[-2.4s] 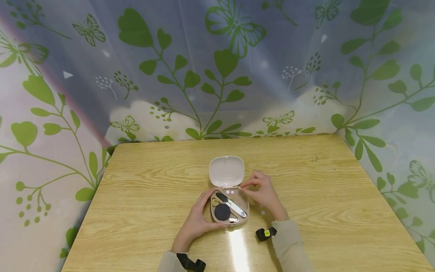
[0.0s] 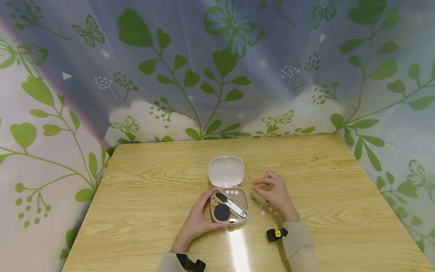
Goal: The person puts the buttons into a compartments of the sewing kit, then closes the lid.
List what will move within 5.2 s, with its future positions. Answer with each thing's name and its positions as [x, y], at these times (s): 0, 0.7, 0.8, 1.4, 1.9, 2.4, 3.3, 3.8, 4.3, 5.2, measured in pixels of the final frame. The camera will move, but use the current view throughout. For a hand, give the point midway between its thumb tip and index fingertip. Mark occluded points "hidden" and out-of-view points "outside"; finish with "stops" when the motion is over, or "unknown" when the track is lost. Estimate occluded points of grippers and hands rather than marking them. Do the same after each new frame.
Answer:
white button: [272, 194] [272, 194] [272, 194] [272, 194] [271, 193] [270, 192] [256, 184] [243, 187] [240, 192] [240, 192]
right hand: [252, 184] [266, 186] [268, 187] [270, 191] [269, 192] [268, 190] [256, 184] [245, 185] [239, 190] [239, 190]

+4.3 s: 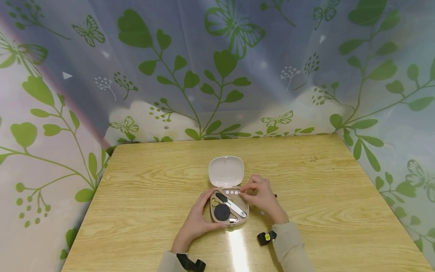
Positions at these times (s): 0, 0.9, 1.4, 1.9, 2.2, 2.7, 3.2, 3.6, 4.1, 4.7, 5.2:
cream button: [271, 198] [271, 198] [271, 198] [271, 198] [271, 198] [271, 198] [270, 197] [270, 197] [270, 196] [265, 189] [255, 186]
right hand: [239, 191] [239, 190] [242, 188] [256, 185] [264, 185] [269, 192] [268, 195] [268, 195] [267, 193] [265, 188] [255, 184]

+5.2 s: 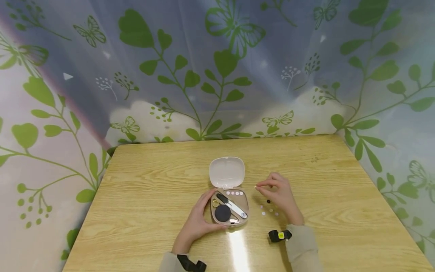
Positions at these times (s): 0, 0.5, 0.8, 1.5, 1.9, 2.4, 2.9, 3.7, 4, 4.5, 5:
cream button: [256, 187] [241, 189] [233, 193] [231, 196] stops
right hand: [255, 185] [241, 188] [233, 192] [231, 194] [231, 193] [243, 187] [258, 185] [275, 191] stops

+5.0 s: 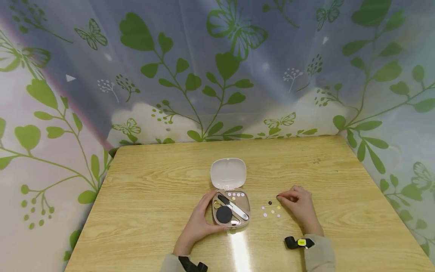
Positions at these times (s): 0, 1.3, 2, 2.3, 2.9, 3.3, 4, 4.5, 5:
black button: [277, 196] [254, 189] [238, 196] stops
right hand: [274, 194] [254, 188] [237, 195] [237, 196] [237, 196] [245, 192] [260, 200] [261, 204] [260, 204]

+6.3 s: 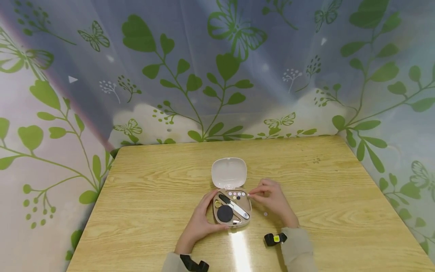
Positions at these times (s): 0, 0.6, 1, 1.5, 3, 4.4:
right hand: [248, 193] [241, 195] [241, 195] [244, 193] [268, 199] [264, 193]

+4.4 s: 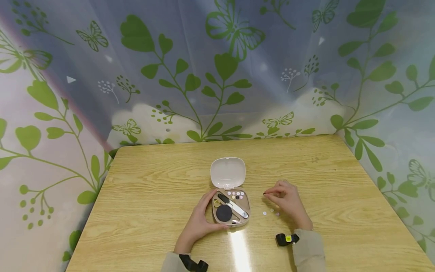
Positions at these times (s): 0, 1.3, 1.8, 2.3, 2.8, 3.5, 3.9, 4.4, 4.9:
black button: [264, 194] [245, 195] stops
right hand: [263, 192] [244, 194] [243, 194] [243, 195] [243, 193] [257, 192] [268, 194] [275, 199] [275, 202]

